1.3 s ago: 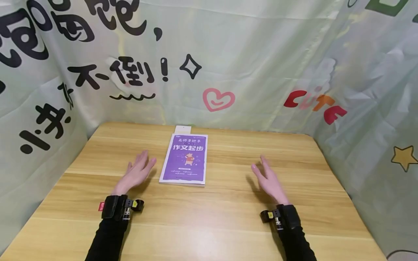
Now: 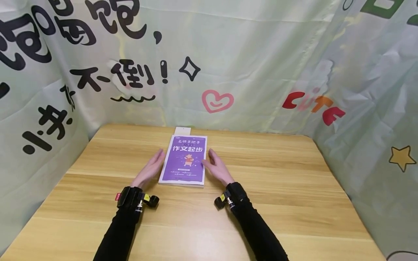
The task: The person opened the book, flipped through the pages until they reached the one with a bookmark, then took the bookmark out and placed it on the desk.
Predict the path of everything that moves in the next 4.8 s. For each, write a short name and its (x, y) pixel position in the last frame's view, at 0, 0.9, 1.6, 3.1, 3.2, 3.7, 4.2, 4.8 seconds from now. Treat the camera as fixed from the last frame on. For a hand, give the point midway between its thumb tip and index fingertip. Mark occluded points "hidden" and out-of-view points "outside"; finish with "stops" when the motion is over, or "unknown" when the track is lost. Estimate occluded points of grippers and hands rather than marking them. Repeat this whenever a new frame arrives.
purple paperback book: (185, 159) (185, 161) (192, 165) (219, 185) stops
left hand: (165, 152) (176, 161) (185, 166) (213, 188) (213, 189) (213, 191) (213, 191) (222, 208)
right hand: (209, 154) (205, 155) (209, 159) (237, 181) unknown

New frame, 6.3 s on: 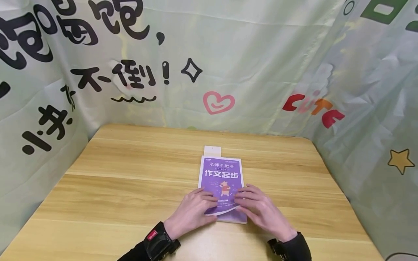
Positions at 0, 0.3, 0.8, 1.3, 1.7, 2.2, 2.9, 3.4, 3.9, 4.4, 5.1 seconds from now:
purple paperback book: (221, 188) (222, 186) (221, 187) (215, 186) (208, 185) (202, 185) stops
left hand: (222, 214) (222, 207) (216, 191) (198, 175) (187, 175) (192, 186) (202, 199) (210, 209) (209, 211) (210, 212) (213, 209)
right hand: (240, 209) (241, 195) (228, 183) (206, 186) (201, 200) (217, 205) (223, 215) (227, 217) (236, 214) (236, 199) (234, 181)

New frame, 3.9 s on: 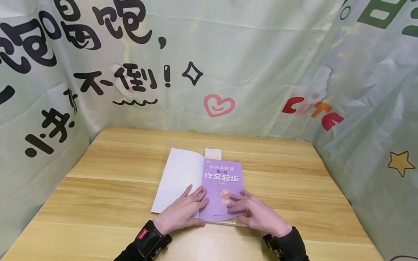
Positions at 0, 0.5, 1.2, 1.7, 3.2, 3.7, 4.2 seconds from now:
left hand: (210, 214) (211, 215) (214, 212) (217, 201) (197, 193) (202, 200) (208, 203)
right hand: (237, 217) (237, 201) (235, 183) (222, 184) (205, 211) (217, 211) (218, 212)

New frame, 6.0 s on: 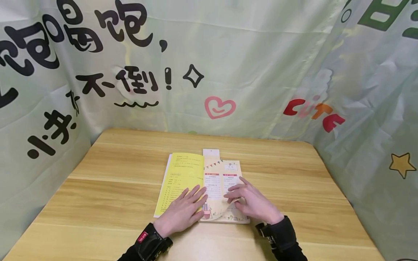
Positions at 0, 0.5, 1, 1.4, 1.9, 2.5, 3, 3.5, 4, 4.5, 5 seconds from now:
right hand: (235, 203) (232, 197) (230, 191) (224, 182) (212, 182) (199, 191) (201, 199) (209, 206) (211, 215) (211, 216) (213, 219)

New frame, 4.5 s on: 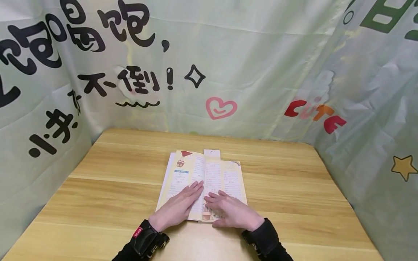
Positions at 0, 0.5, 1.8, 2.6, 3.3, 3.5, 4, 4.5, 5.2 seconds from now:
left hand: (202, 196) (201, 196) (210, 207) (212, 210) (212, 204) (212, 199) (203, 185) (194, 179) (200, 201)
right hand: (212, 217) (213, 219) (230, 212) (234, 197) (227, 179) (226, 177) (217, 182) (209, 191) (215, 204)

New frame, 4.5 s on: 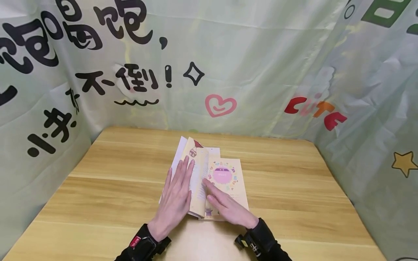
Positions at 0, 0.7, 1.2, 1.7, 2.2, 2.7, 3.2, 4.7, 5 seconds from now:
left hand: (194, 178) (200, 200) (208, 201) (209, 204) (213, 212) (213, 212) (213, 212) (212, 207) (212, 203)
right hand: (209, 189) (215, 202) (214, 211) (215, 215) (217, 216) (221, 216) (226, 216) (231, 193) (229, 184)

